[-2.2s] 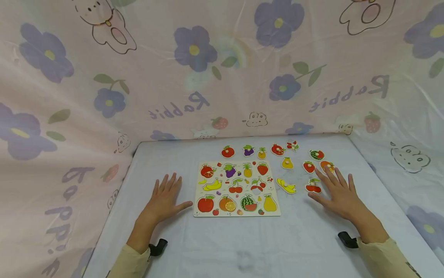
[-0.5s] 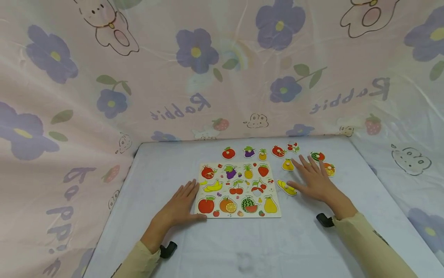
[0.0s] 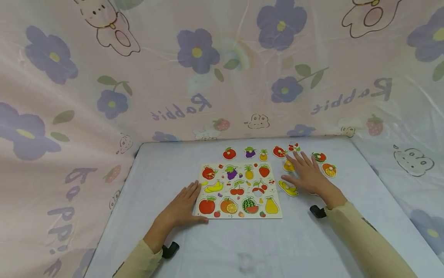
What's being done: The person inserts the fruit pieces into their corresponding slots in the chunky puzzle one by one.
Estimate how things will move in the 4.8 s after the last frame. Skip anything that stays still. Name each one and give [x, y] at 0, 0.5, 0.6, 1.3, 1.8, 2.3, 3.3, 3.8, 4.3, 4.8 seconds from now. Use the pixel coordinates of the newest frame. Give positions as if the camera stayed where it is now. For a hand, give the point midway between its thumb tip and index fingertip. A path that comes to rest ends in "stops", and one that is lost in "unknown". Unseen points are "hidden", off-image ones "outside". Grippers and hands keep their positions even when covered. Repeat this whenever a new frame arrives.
red pomegranate puzzle piece: [279, 152] [279, 152] [279, 152] [279, 152] [279, 152] [278, 151] [278, 152] [277, 152] [270, 152] [260, 153]
right hand: [287, 167] [283, 161] [283, 160] [281, 154] [282, 152] [282, 152] [283, 153] [281, 152] [273, 151] [262, 154]

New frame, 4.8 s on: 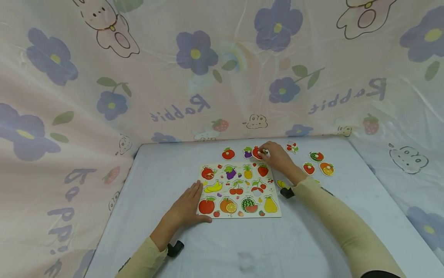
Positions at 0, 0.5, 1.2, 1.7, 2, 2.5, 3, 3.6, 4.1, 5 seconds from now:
red pomegranate puzzle piece: [258, 153] [248, 156] [234, 160] [227, 163] [223, 166] [218, 169] [213, 172] [209, 173] stops
right hand: [261, 154] [250, 157] [236, 162] [229, 165] [224, 167] [219, 169] [214, 172] [211, 173] stops

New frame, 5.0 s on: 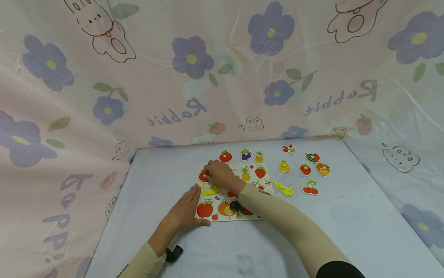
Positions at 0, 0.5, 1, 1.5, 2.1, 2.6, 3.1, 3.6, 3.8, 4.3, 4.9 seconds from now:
right hand: [206, 176] [206, 176] [207, 175] [217, 167] [234, 160] [246, 154] stops

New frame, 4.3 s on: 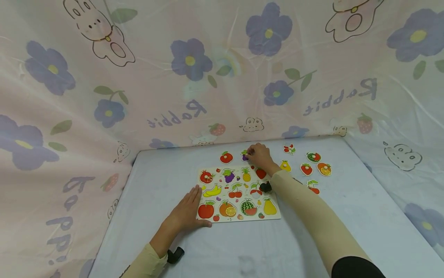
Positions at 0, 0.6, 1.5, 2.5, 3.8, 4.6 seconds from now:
purple grape puzzle piece: [246, 156] [246, 156] [243, 159] [236, 165] [230, 175] [229, 176]
right hand: [249, 155] [249, 156] [245, 158] [239, 165] [232, 173] [230, 175]

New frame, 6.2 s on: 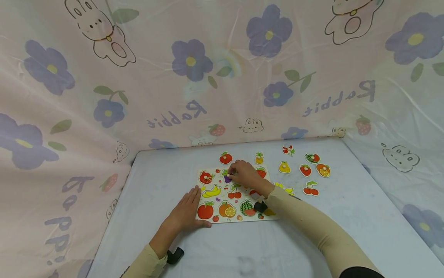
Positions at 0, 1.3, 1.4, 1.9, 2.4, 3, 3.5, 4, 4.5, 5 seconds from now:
right hand: [230, 177] [246, 170] [247, 168] [254, 162] [259, 159] stops

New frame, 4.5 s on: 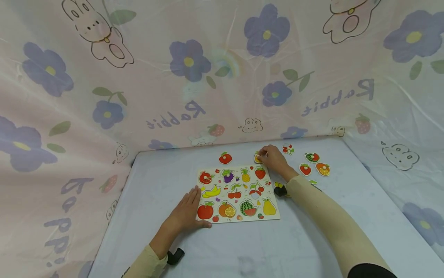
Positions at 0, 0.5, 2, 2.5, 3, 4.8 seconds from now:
yellow pineapple puzzle piece: [257, 158] [256, 160] [250, 170] [249, 172] [247, 174] [246, 175]
right hand: [260, 157] [258, 159] [252, 169] [251, 171] [249, 173] [247, 176]

